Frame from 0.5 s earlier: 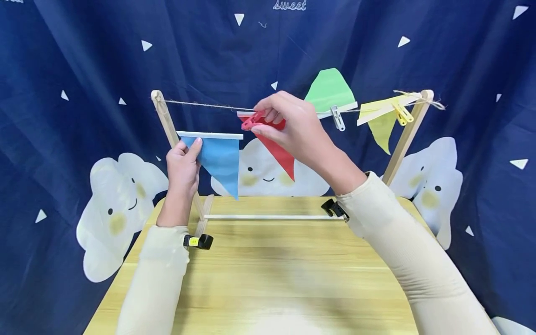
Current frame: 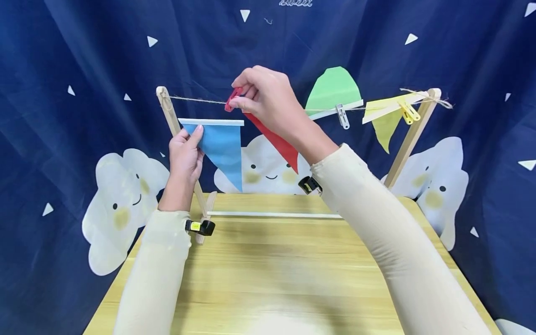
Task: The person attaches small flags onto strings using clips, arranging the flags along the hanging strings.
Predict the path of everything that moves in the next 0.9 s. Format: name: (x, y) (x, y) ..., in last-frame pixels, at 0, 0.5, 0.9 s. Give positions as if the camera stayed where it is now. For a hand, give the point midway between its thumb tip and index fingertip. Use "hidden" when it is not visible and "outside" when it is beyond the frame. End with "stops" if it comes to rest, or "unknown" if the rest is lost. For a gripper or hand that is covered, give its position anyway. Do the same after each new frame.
left hand: (200, 122) (198, 118) (197, 111)
right hand: (231, 95) (228, 86) (221, 84)

